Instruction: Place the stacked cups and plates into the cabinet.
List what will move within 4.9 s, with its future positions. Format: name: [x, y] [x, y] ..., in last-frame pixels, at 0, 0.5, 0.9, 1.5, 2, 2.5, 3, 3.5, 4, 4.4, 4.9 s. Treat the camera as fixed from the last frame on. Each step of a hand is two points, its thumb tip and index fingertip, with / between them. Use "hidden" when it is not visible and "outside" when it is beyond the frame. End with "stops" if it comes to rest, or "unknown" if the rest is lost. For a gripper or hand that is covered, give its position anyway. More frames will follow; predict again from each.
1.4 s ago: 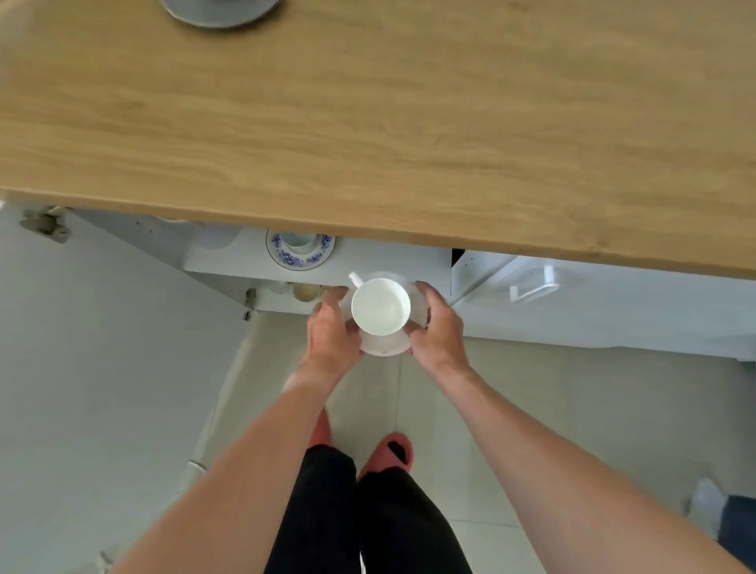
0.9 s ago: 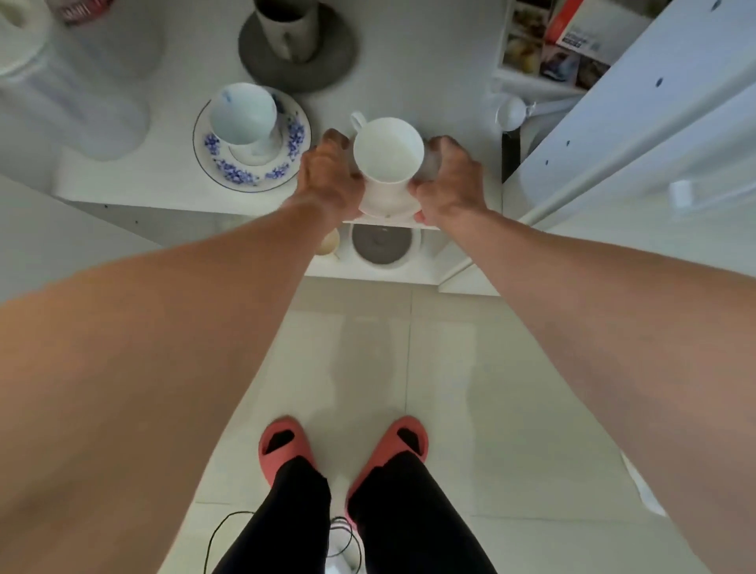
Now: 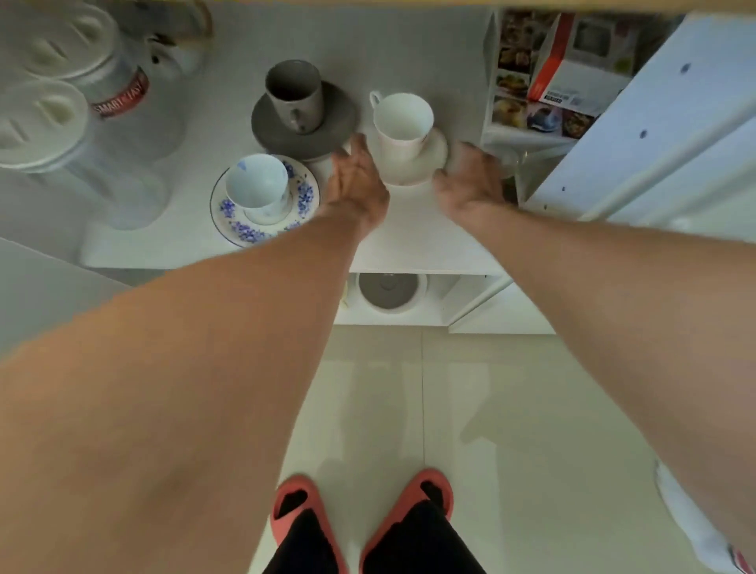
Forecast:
gray cup and saucer: outside outside outside outside outside outside hidden [214, 479] [376, 255] [384, 226] [379, 189]
left hand: [365, 174]/[358, 132] [274, 301]/[257, 233] unknown
right hand: [439, 172]/[450, 160] [583, 320]/[608, 245] unknown

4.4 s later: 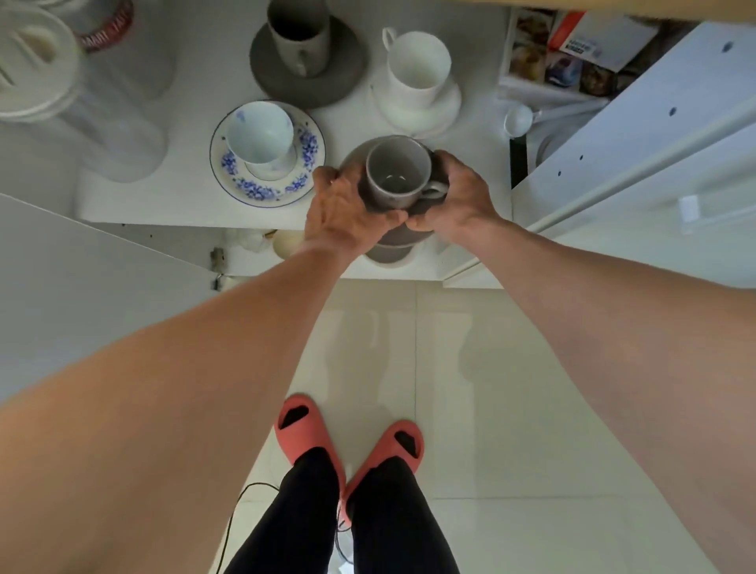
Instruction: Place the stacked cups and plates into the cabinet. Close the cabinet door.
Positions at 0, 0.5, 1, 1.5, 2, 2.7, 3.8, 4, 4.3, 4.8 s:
gray cup and saucer: [396, 186] [390, 145] [391, 152] stops
white cabinet door: [77, 290] [77, 290] [77, 290] [77, 290] [77, 290] outside [34, 542] [114, 449] [179, 365] [218, 234]
left hand: [406, 218]/[365, 157] [402, 176]/[360, 119] [377, 215]/[353, 170] [273, 396]/[233, 360] outside unknown
right hand: [397, 220]/[420, 167] [388, 190]/[414, 130] [404, 205]/[443, 180] [353, 357]/[378, 295] outside unknown

